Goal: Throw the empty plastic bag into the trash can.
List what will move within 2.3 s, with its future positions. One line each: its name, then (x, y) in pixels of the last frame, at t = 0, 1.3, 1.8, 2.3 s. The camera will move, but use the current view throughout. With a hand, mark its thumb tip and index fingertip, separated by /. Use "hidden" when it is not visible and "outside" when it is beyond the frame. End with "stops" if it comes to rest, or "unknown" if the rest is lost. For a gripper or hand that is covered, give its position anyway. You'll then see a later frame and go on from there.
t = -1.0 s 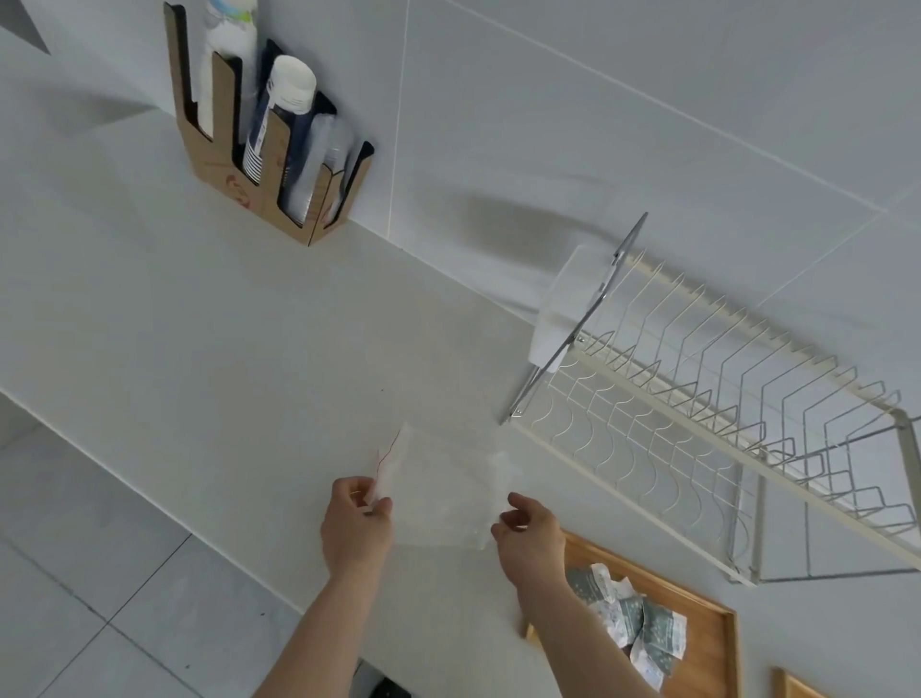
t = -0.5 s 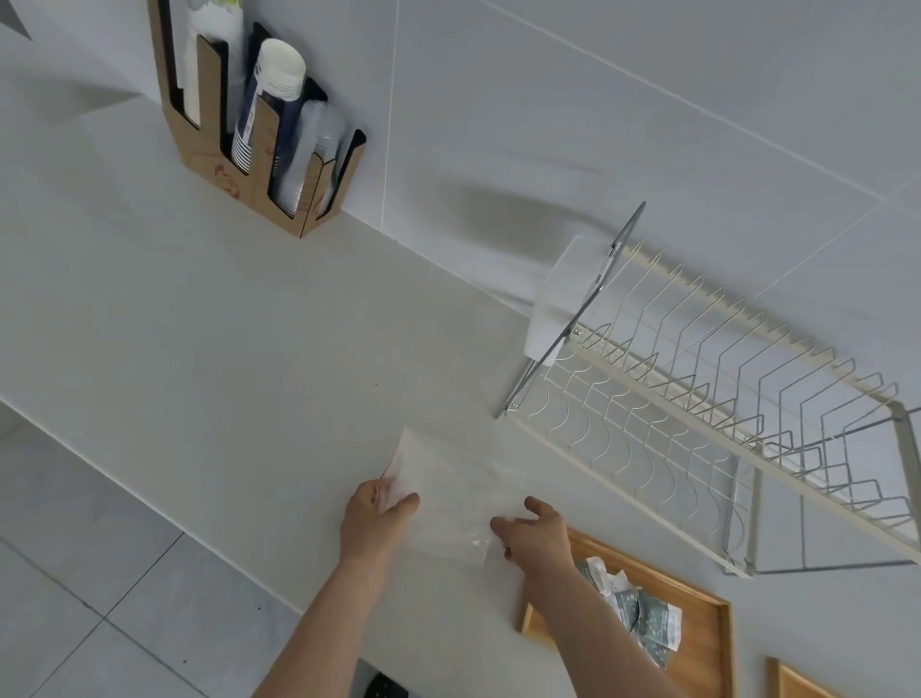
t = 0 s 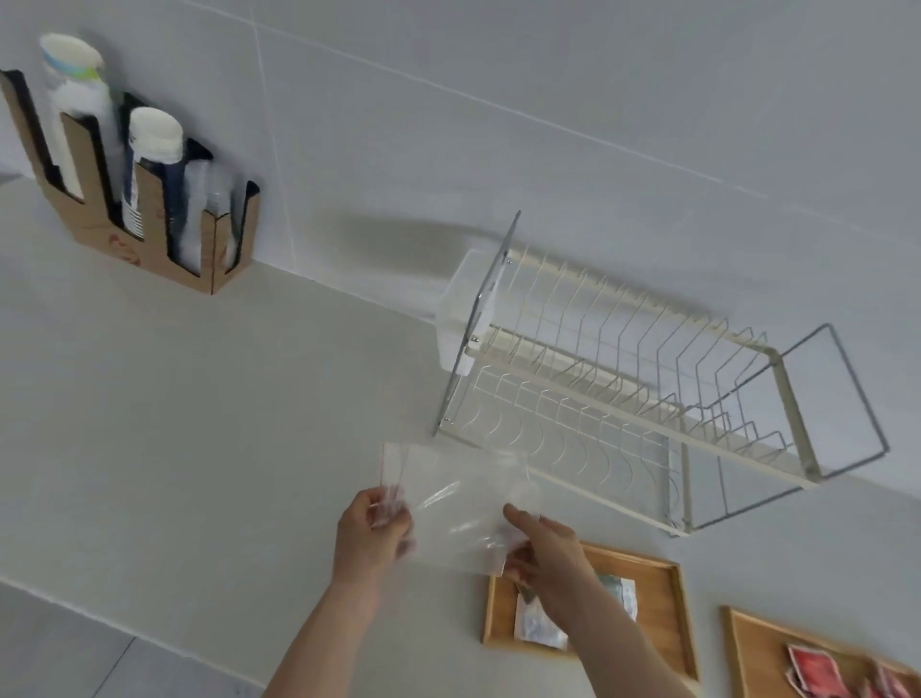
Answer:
clear plastic bag: (456, 507) outside outside outside
left hand: (407, 520)/(401, 504) outside outside outside
right hand: (501, 515)/(505, 531) outside outside outside

